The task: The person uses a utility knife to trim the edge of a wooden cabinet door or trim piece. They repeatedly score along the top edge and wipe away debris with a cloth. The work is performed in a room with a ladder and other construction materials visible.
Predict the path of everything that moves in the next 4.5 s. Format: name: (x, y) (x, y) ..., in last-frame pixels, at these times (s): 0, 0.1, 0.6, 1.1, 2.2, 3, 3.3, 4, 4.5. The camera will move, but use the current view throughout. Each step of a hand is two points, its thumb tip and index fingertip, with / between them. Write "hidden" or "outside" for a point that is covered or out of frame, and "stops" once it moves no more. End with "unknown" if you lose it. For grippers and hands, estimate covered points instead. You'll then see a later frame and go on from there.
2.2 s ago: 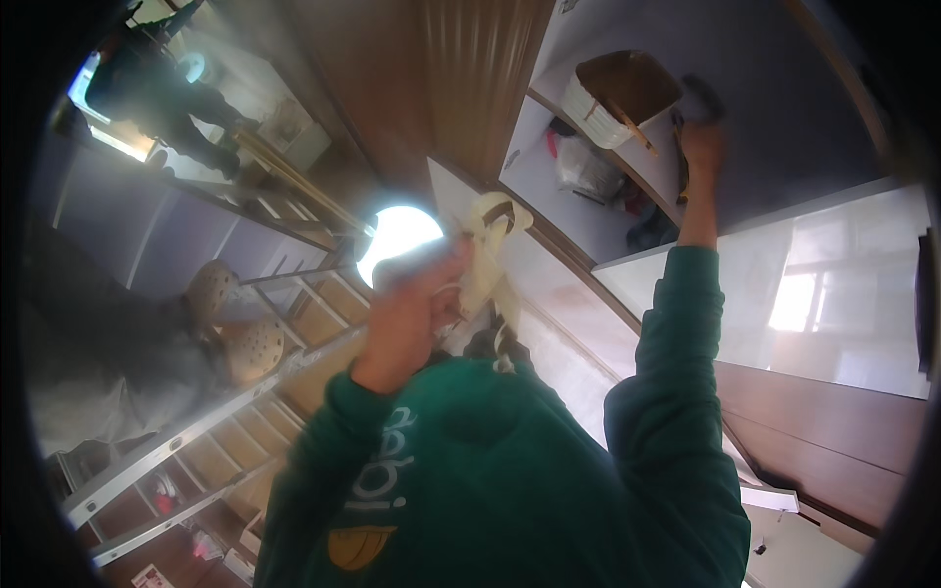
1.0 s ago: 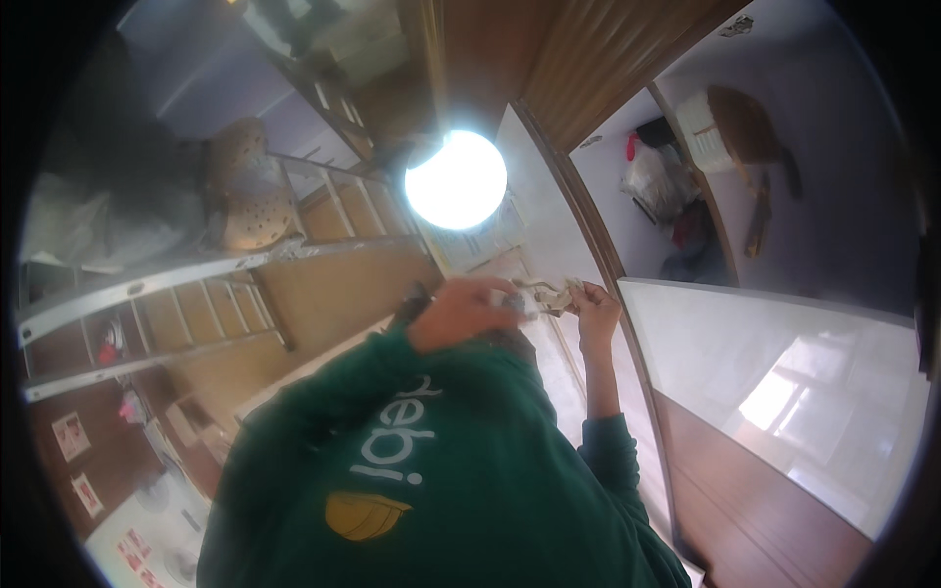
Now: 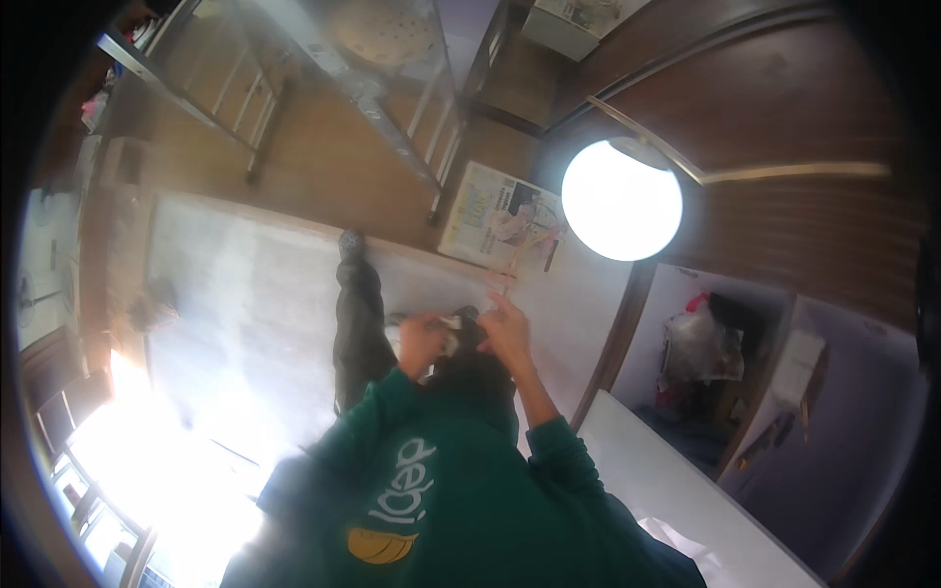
crumpled wad of masking tape: (445, 337) (398, 324) (384, 330) (392, 332) (387, 252) (268, 145) (183, 200) (219, 231) (206, 229)
stained pinkish cloth rag: (512, 225) (512, 225) (508, 225) (498, 232) (414, 327) (301, 208) (230, 261) (282, 268) (396, 228)
left hand: (439, 330)/(444, 316) (398, 325)/(403, 317) (393, 315)/(393, 310) (391, 314)/(398, 312) (366, 223)/(380, 203) (137, 245)/(182, 227) (132, 248)/(190, 187) (195, 216)/(196, 201) (271, 364)/(280, 369)
right hand: (480, 319)/(489, 300) (485, 300)/(495, 287) (482, 229)/(502, 228) (480, 237)/(489, 242) (387, 278)/(370, 213) (295, 142)/(287, 111) (184, 192)/(179, 150) (230, 225)/(259, 162) (411, 165)/(353, 173)

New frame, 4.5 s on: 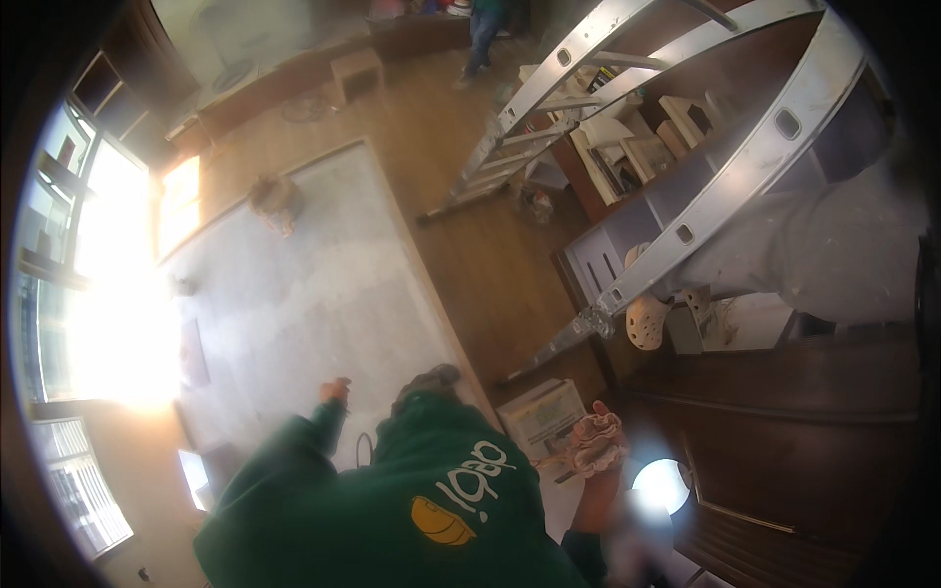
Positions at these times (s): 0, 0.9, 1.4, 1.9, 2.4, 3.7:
crumpled wad of masking tape: (479, 313) (476, 295) (564, 317) hidden hidden outside
stained pinkish cloth rag: (594, 442) (495, 356) (538, 350) (583, 414) (624, 475) outside
left hand: (348, 377)/(348, 385) (450, 237)/(486, 256) (474, 240)/(506, 256) (557, 323)/(575, 293) (616, 420)/(623, 410) unknown
right hand: (623, 426)/(601, 405) (489, 327)/(505, 295) (566, 318)/(566, 305) (530, 355)/(534, 337) (648, 486)/(654, 477) outside

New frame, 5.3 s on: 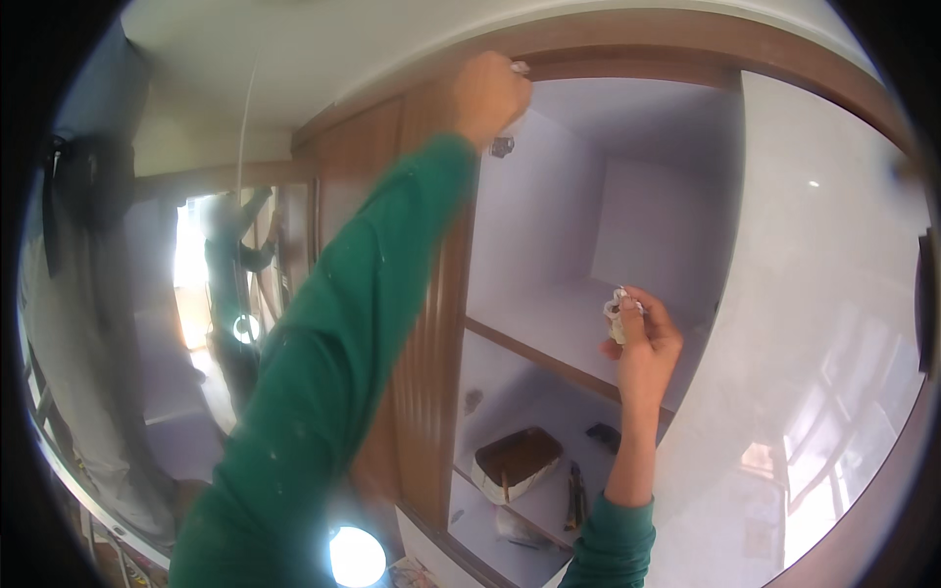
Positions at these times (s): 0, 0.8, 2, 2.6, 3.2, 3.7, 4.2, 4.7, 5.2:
crumpled wad of masking tape: (619, 313) (627, 311) (622, 315) (622, 311) (624, 308) (622, 309) (622, 309) (618, 302) (415, 569)
stained pinkish cloth rag: (516, 88) (441, 79) (467, 98) (474, 93) (454, 92) (463, 96) (460, 97) (443, 383) outside
left hand: (506, 72)/(503, 79) (470, 51)/(466, 48) (471, 67)/(458, 72) (484, 64)/(471, 68) (472, 64)/(452, 67) (481, 68)/(467, 70) (487, 62)/(469, 69) (440, 322)/(437, 307) (398, 577)/(405, 561)
right hand: (631, 296)/(622, 291) (637, 294)/(629, 286) (631, 304)/(627, 293) (630, 300)/(625, 289) (632, 297)/(625, 286) (628, 300)/(622, 288) (630, 299)/(622, 287) (629, 301)/(625, 285) (423, 572)/(412, 541)

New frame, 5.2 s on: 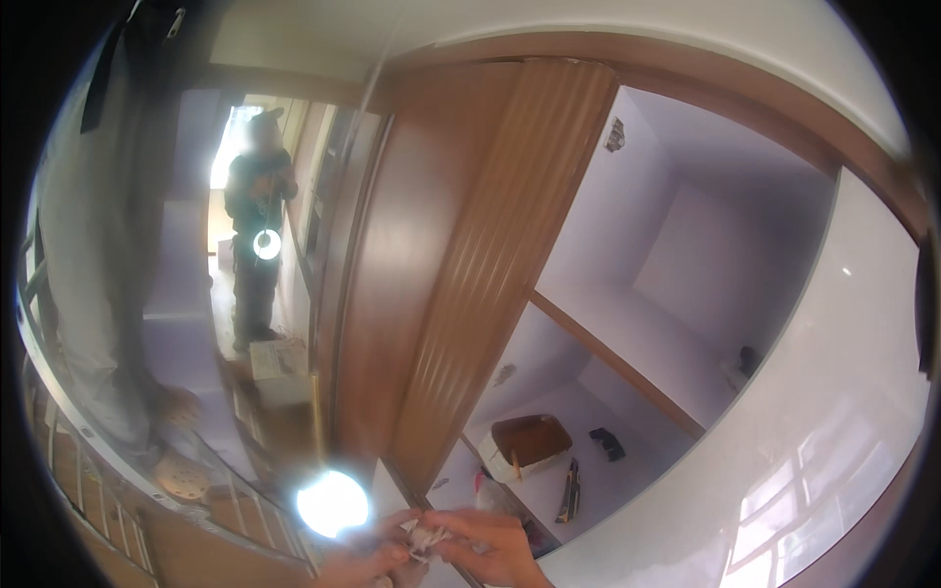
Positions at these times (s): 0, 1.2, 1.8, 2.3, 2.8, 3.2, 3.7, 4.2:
yellow and black utility knife: (569, 492) (572, 475) (587, 492) (546, 521) (444, 536) (430, 534) (654, 225) (615, 68)
crumpled wad of masking tape: (425, 539) (293, 501) (359, 520) (403, 529) (392, 553) (405, 549) (421, 544) (424, 538)
stained pinkish cloth rag: (404, 567) (266, 476) (334, 536) (370, 556) hidden hidden hidden hidden
left hand: (403, 545)/(412, 529) (290, 521)/(298, 483) (341, 538)/(353, 509) (388, 541)/(403, 525) (394, 560)/(408, 550) (395, 557)/(409, 550) (412, 533)/(431, 539) (409, 527)/(428, 531)
right hand: (435, 544)/(432, 511) (583, 477)/(590, 475) (583, 488)/(594, 492) (531, 514)/(553, 512) (406, 558)/(454, 526) (397, 555)/(438, 518) (680, 261)/(691, 203) (635, 75)/(613, 46)

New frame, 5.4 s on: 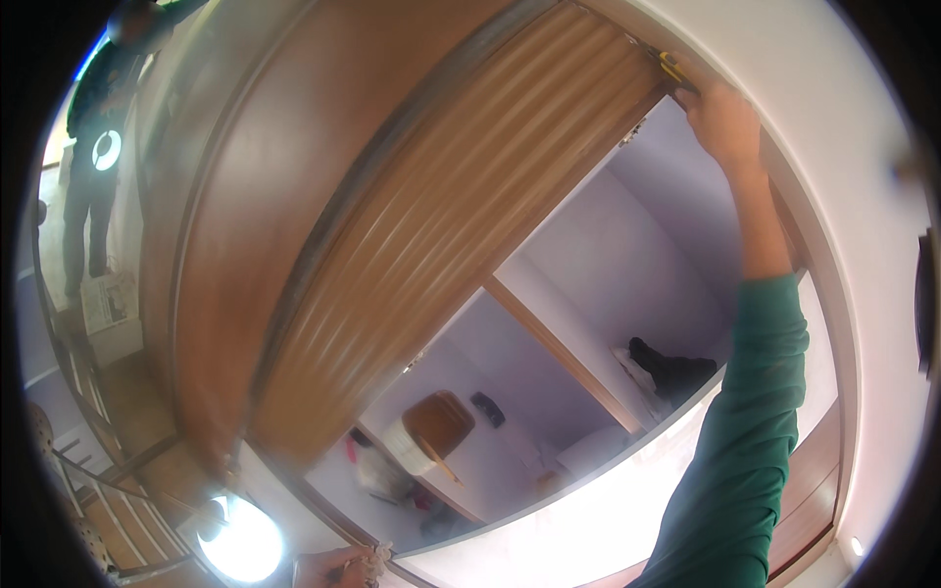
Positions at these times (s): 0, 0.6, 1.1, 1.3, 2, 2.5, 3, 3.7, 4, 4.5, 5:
yellow and black utility knife: (682, 79) (691, 68) (690, 73) (658, 94) (534, 55) (566, 21) (609, 68) (703, 106) (697, 101) stops
crumpled wad of masking tape: (378, 560) (367, 563) (361, 561) (356, 559) hidden hidden hidden hidden hidden hidden hidden
left hand: (360, 555)/(373, 553) (351, 561)/(363, 554) (347, 556)/(360, 553) (341, 554)/(354, 550) outside/(269, 574) outside/(222, 587) outside (313, 579)/(320, 571) (309, 577)/(320, 572) (299, 572)/(312, 572) (289, 570)/(302, 568)
right hand: (684, 89)/(677, 54) (686, 75)/(687, 46) (682, 70)/(693, 57) (652, 60)/(657, 65) (576, 30)/(585, 32) (585, 11)/(599, 30) (682, 40)/(662, 31) (666, 51)/(669, 50) (655, 53)/(664, 48) stops

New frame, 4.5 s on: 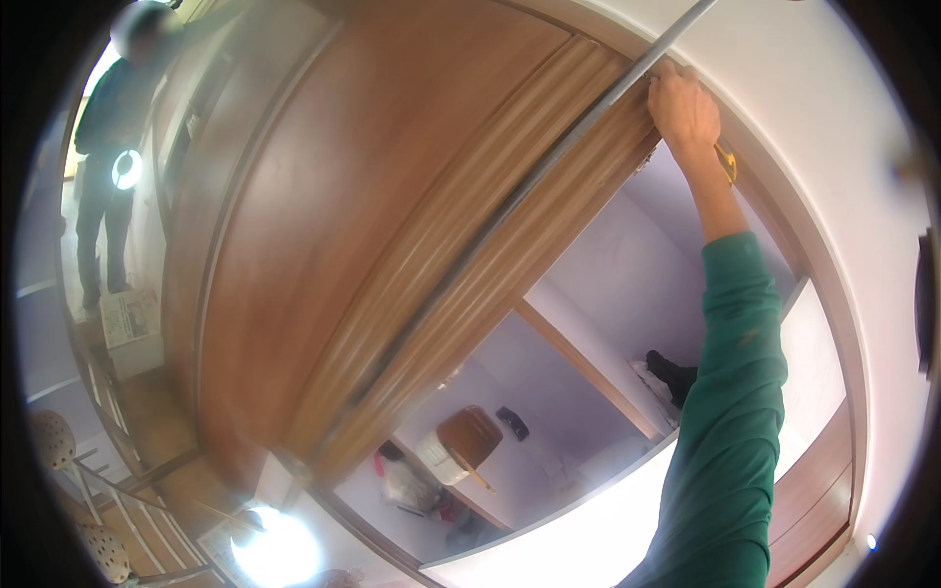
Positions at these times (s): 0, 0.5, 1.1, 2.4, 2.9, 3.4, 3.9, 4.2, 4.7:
yellow and black utility knife: (697, 126) (694, 127) (694, 124) (689, 128) (685, 123) (613, 181) (424, 568) (456, 569) (480, 551)
crumpled wad of masking tape: hidden hidden hidden hidden hidden hidden (401, 553) (454, 545) (464, 561)
stained pinkish cloth rag: hidden hidden hidden hidden hidden hidden outside outside (480, 506)
left hand: (334, 577)/(347, 578) (325, 576)/(337, 574) (308, 574)/(322, 576) (294, 574)/(307, 574) (289, 574)/(302, 573) (317, 575)/(327, 563) (401, 566)/(399, 537) (410, 543)/(375, 475) (530, 488)/(473, 438)
right hand: (660, 81)/(665, 75) (657, 82)/(665, 76) (644, 77)/(661, 88) (659, 90)/(663, 91) (652, 79)/(657, 87) (638, 114)/(620, 125) (400, 532)/(377, 520) (445, 533)/(434, 530) (457, 542)/(451, 461)

